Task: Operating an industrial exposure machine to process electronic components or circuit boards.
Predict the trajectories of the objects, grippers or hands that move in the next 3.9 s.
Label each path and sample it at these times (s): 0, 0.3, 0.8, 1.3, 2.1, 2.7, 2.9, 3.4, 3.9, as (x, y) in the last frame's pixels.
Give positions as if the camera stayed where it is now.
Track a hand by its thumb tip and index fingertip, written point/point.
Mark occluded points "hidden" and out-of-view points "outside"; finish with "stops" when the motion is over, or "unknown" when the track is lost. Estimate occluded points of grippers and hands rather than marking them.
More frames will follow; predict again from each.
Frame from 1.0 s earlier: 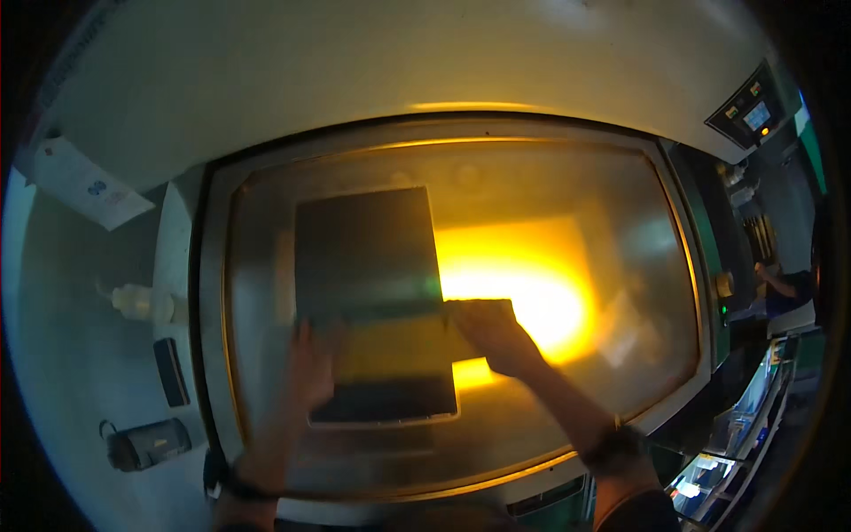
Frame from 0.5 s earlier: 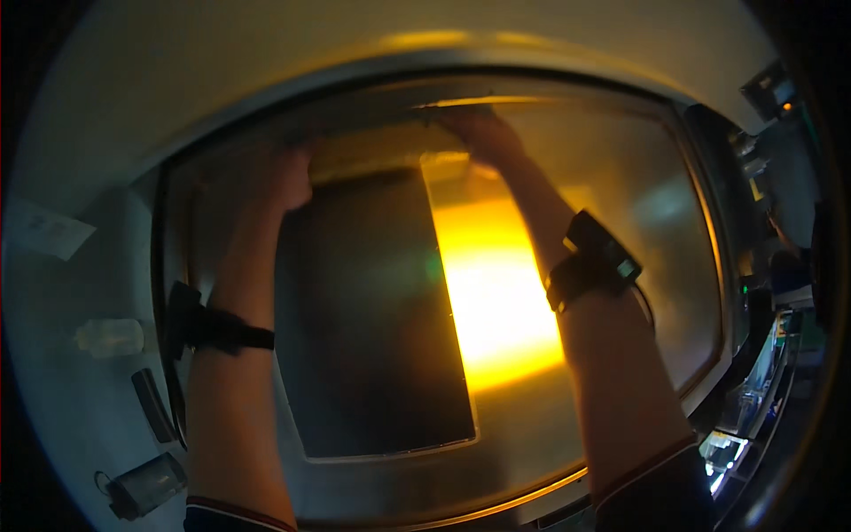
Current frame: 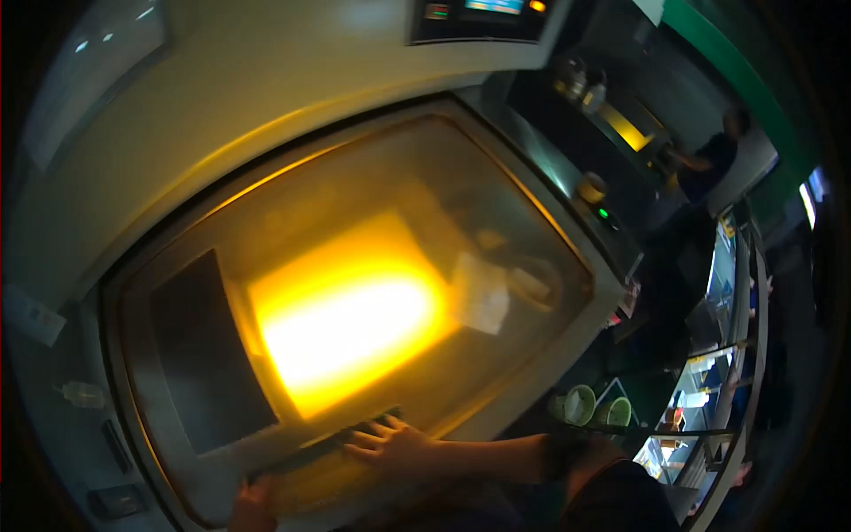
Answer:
wide yellow squeegee: (326, 465) (350, 423) (346, 425) (351, 491) (205, 251) (262, 414) (272, 409) (400, 409) (399, 413)
left hand: (269, 488)/(259, 459) (304, 492)/(300, 466) (313, 490)/(301, 458) (305, 526)/(302, 495) (173, 292)/(180, 269) (229, 453)/(225, 417) (246, 456)/(236, 422) (372, 480)/(342, 451) outside/(344, 526)
right hand: (372, 457)/(344, 446) (487, 288)/(488, 265) (590, 240)/(617, 224) (406, 475)/(382, 464) (253, 230)/(230, 220) (317, 405)/(277, 392) (344, 402)/(309, 387) (456, 379)/(440, 377) (417, 420)/(402, 401)

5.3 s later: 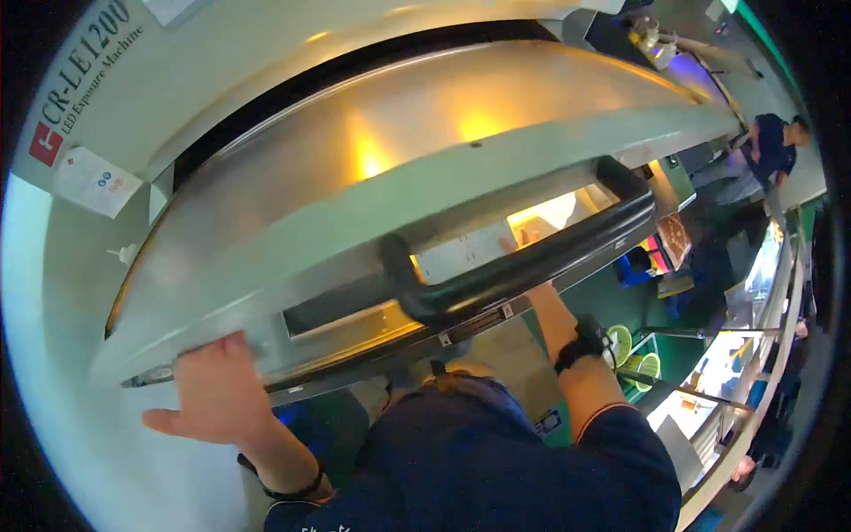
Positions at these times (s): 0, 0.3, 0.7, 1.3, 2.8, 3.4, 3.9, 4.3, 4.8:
dark circuit board panel: (343, 303) (343, 303) (343, 303) (343, 303) outside outside stops
light grey circuit board panel: (465, 255) (474, 247) (456, 226) (598, 386) (660, 471) stops
green circuit board panel: hidden hidden hidden outside outside outside outside outside (465, 370)
hinged exposure frame lid with black handle: (412, 173) (396, 109) (351, 126) (483, 66) stops
left hand: (146, 422)/(159, 309) (92, 387)/(108, 281) (154, 344)/(176, 239) (284, 317)/(283, 304) (452, 456)/(474, 447) (464, 467)/(480, 452) (501, 494)/(515, 480) (534, 492)/(541, 469) (378, 371)/(386, 347)
right hand: (501, 259)/(509, 238) (501, 233)/(530, 214) (504, 254)/(521, 249) (545, 448)/(541, 441) outside/(475, 520) outside/(476, 531) outside outside (500, 462)/(513, 446)

